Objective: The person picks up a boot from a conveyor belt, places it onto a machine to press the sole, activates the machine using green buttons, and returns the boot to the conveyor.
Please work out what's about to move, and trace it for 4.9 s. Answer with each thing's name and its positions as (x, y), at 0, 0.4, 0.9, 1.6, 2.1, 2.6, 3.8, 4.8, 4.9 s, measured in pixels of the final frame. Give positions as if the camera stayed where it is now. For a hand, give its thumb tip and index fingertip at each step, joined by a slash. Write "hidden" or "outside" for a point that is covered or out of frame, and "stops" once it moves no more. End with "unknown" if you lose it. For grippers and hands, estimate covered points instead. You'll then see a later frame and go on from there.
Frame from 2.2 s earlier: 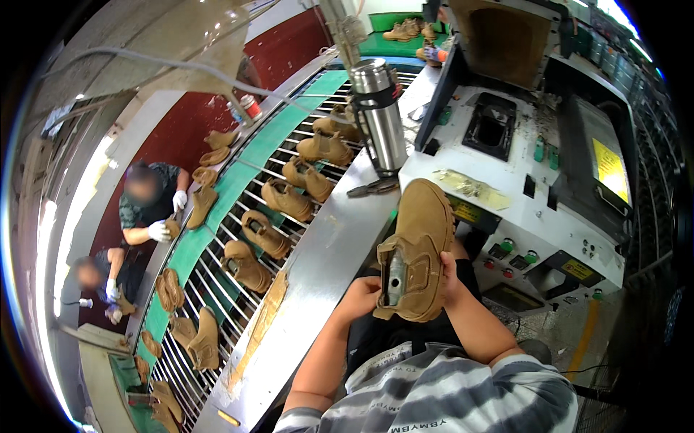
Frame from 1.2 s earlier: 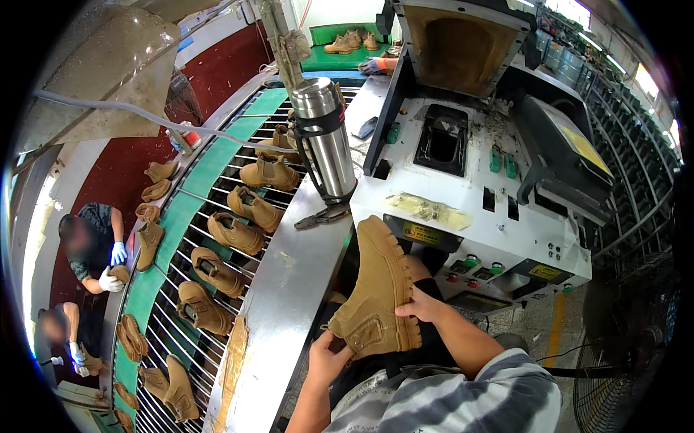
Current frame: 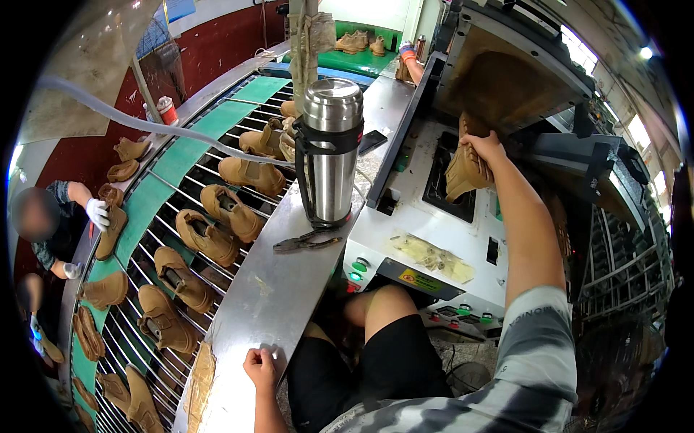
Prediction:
tan boot with side strap: (468, 168) (457, 167) (459, 167) (456, 165) (456, 168) (458, 168) (451, 164) hidden hidden
tan boot with elastic side: (556, 222) (556, 222) (556, 222) (556, 222) (556, 222) (556, 222) (554, 217) (587, 255) (589, 266)
left hand: (264, 350)/(266, 357) (264, 350)/(267, 358) (264, 347)/(265, 355) (262, 348)/(264, 356) (264, 350)/(266, 359) (264, 352)/(266, 359) (329, 285)/(340, 276) (271, 357)/(272, 357) (291, 356)/(292, 355)
right hand: (465, 141)/(492, 134) (449, 155)/(469, 152) (452, 155)/(473, 150) (450, 154)/(463, 152) (449, 154)/(465, 150) (451, 154)/(468, 149) (559, 236)/(572, 225) (562, 271)/(582, 271) (564, 271)/(569, 268)

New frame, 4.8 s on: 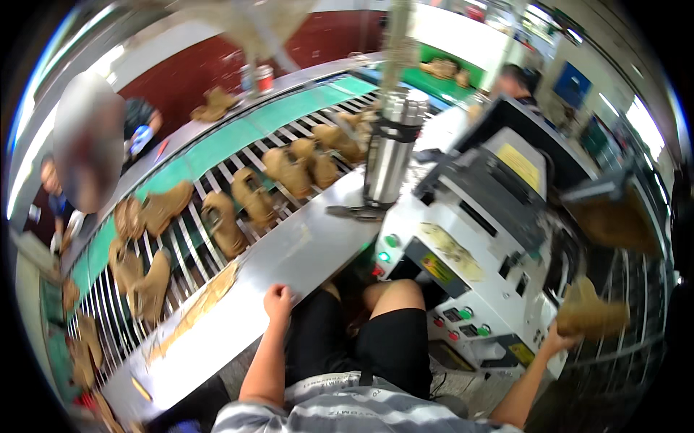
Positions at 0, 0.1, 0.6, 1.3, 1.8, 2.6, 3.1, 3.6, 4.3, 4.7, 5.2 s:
tan boot with elastic side: (591, 311) (590, 321) (305, 284) (187, 237) (200, 238) stops
tan boot with side strap: (164, 208) (164, 208) (164, 208) (164, 208) (164, 208) (162, 214) (193, 313) (413, 332) (595, 290) (575, 267) (572, 263)
left hand: (285, 288)/(286, 289) (303, 291)/(304, 291) (270, 342)/(281, 285) (204, 251)/(184, 241) (152, 221)/(149, 218) (153, 210)/(148, 216) (154, 322)/(161, 335) (345, 350)/(354, 339) (379, 314)/(376, 313) (291, 287)/(290, 291) (326, 294)/(325, 296)
right hand: (563, 318)/(582, 326) (565, 317)/(571, 320) (359, 339)/(363, 295) (250, 291)/(251, 286) (237, 298)/(241, 298) (232, 302)/(238, 301) (212, 301)/(215, 290) (433, 374)/(437, 317) (600, 294)/(617, 281) (579, 250)/(593, 247) (570, 264)/(581, 265)

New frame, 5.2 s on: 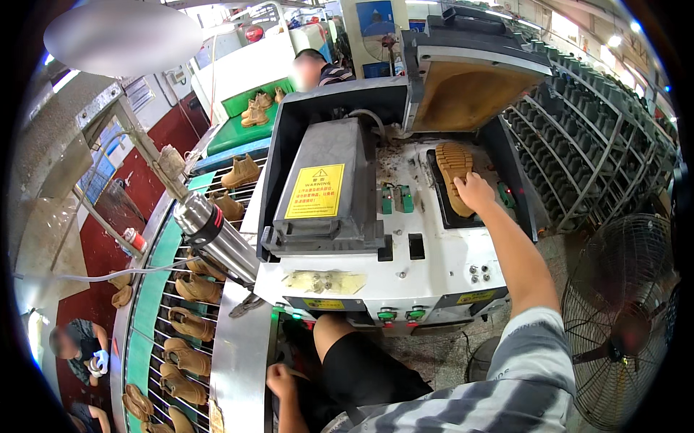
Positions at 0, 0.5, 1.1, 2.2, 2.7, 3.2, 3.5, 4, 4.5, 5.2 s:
tan boot with side strap: hidden hidden (183, 332) (299, 207) (275, 277) outside outside outside (185, 426) (195, 420)
left hand: (282, 366)/(283, 368) (415, 314)/(417, 317) unknown
right hand: (455, 182)/(471, 169) (528, 282)/(526, 291) (345, 359)/(351, 357) (327, 186)/(341, 158) (321, 279)/(332, 244) (289, 432)/(276, 424) (321, 422)/(313, 416) (303, 425)/(297, 423) (244, 431)/(245, 425) outside/(244, 431)

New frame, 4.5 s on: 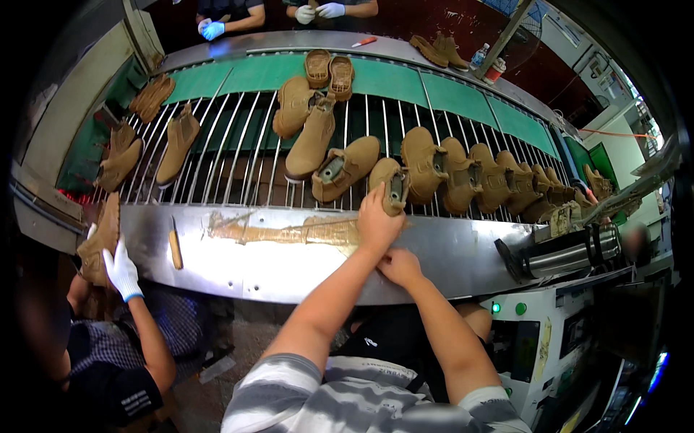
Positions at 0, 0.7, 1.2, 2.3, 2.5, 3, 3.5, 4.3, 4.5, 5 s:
tan boot with elastic side: (292, 105) (292, 105) (291, 94) (363, 277) (472, 317) (532, 375) (520, 369) (548, 368) (563, 364) (586, 335)
left hand: (399, 212)/(381, 184) (280, 155)/(278, 153) (290, 119)/(285, 102) (324, 323)/(345, 289) (419, 351)/(429, 312) (483, 377)/(492, 376) (452, 375)/(469, 360) (489, 369)/(507, 355) (483, 352)/(484, 352) (420, 261)/(414, 273)
right hand: (381, 260)/(386, 258) (369, 246)/(378, 257) (365, 248)/(372, 259) (400, 285)/(391, 263) (472, 331)/(459, 304) (514, 381)/(514, 356) (510, 384)/(521, 350) (540, 383)/(550, 354) (557, 377)/(566, 364) (599, 324)/(602, 335)

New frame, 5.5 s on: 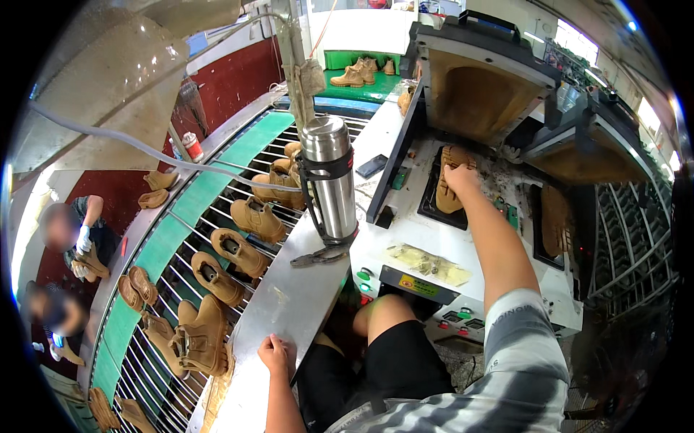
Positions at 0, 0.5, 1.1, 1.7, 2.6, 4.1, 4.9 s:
tan boot with side strap: (554, 221) (554, 221) (554, 221) (554, 221) (554, 221) (552, 219) (550, 275)
left hand: (272, 334)/(281, 343) (304, 305)/(312, 300) (300, 304)/(305, 304) (244, 385)/(250, 393) (249, 389)/(255, 396) (277, 397)/(282, 404) (324, 389)/(324, 386)
right hand: (443, 169)/(465, 167) (460, 225)/(464, 208) (531, 295)/(533, 289) (535, 301)/(539, 299) (535, 297)/(537, 299) (549, 214)/(555, 204) (529, 276)/(545, 257)

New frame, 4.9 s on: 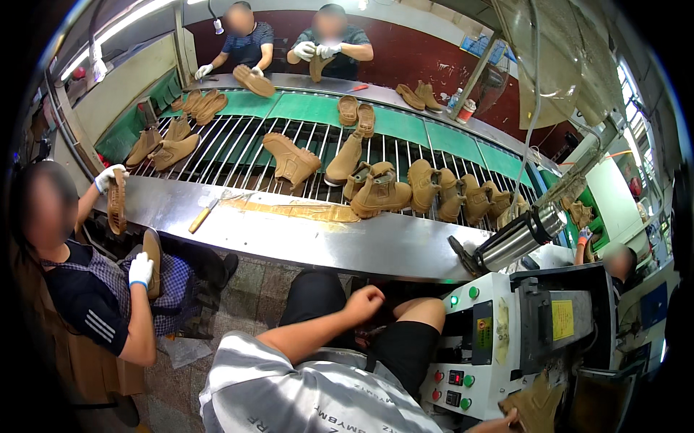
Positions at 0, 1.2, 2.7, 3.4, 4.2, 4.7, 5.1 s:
tan boot with side strap: (535, 406) (301, 233) stops
tan boot with side strap: (291, 160) (291, 160) (370, 249) (436, 340) (490, 382) (573, 430) (556, 420)
left hand: (378, 297)/(379, 296) (269, 237)/(268, 225) (377, 210)/(360, 221) (415, 348)/(408, 350) (435, 372)/(454, 360) (347, 282)/(346, 284) (343, 286)/(343, 288)
right hand: (518, 403)/(530, 411) (380, 257)/(381, 257) (389, 279)/(358, 280) (460, 347)/(437, 323) (493, 403)/(519, 382) (563, 424)/(580, 429) (556, 408)/(566, 412)

